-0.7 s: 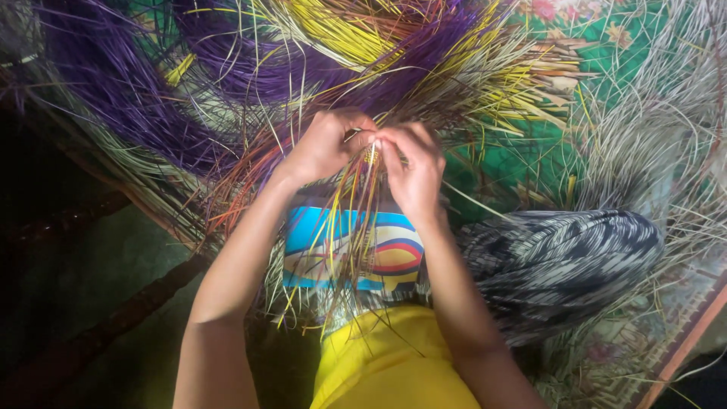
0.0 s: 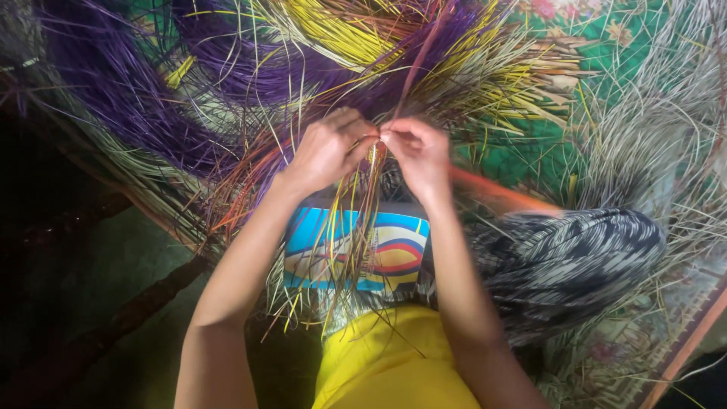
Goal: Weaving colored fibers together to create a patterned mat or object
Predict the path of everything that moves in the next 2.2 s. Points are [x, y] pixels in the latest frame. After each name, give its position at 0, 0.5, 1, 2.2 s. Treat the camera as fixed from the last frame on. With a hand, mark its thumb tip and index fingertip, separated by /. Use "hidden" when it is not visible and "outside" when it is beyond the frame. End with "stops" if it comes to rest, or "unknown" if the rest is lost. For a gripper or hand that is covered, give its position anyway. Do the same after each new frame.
right hand: [381, 136]/[386, 124] [366, 161]/[361, 162] [381, 153]/[387, 143] [393, 142]/[394, 135]

